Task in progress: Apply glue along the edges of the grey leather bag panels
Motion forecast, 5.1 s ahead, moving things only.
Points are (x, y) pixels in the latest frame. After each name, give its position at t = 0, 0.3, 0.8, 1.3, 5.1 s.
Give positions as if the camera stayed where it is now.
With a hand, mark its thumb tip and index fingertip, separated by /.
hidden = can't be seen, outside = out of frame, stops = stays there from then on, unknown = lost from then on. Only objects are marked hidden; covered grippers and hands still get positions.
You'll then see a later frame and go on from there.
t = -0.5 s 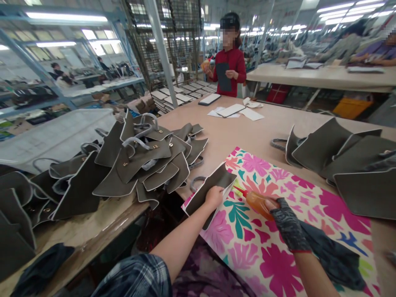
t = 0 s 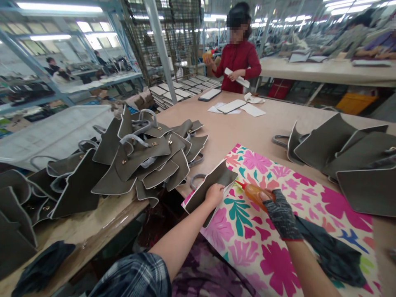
amber glue bottle with red nozzle: (257, 196) (256, 194) (256, 194) (256, 200) outside
grey leather bag panel: (209, 188) (209, 187) (209, 187) (209, 187) (259, 205)
left hand: (223, 190)/(226, 188) (223, 189)/(226, 188) (223, 190)/(226, 188) (222, 190)/(226, 188) (240, 202)/(233, 205)
right hand: (263, 193)/(266, 193) (262, 193)/(266, 192) (263, 192)/(267, 192) (263, 196)/(267, 199) outside

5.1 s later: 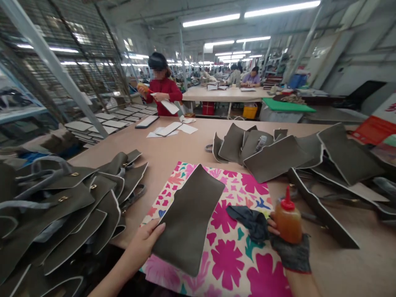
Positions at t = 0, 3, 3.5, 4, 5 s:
amber glue bottle with red nozzle: (288, 219) hidden hidden (231, 224) (228, 221)
grey leather bag panel: (189, 217) (379, 104) hidden hidden hidden
grey leather bag panel: (132, 181) (132, 181) (132, 181) (131, 172) (177, 218)
left hand: (167, 225)/(168, 230) (305, 125)/(290, 120) (148, 194)/(151, 186) (120, 177)/(123, 178) (180, 245)/(177, 221)

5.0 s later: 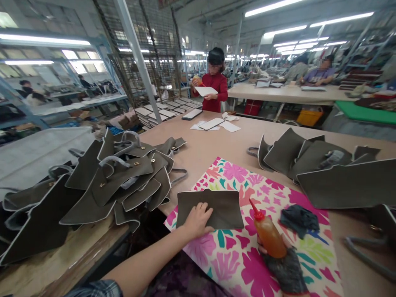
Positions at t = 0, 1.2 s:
amber glue bottle with red nozzle: (269, 233) (248, 224)
grey leather bag panel: (210, 209) (194, 207)
left hand: (212, 233)/(212, 212) (207, 209)/(210, 212)
right hand: (281, 232)/(268, 230) (259, 223)/(257, 223)

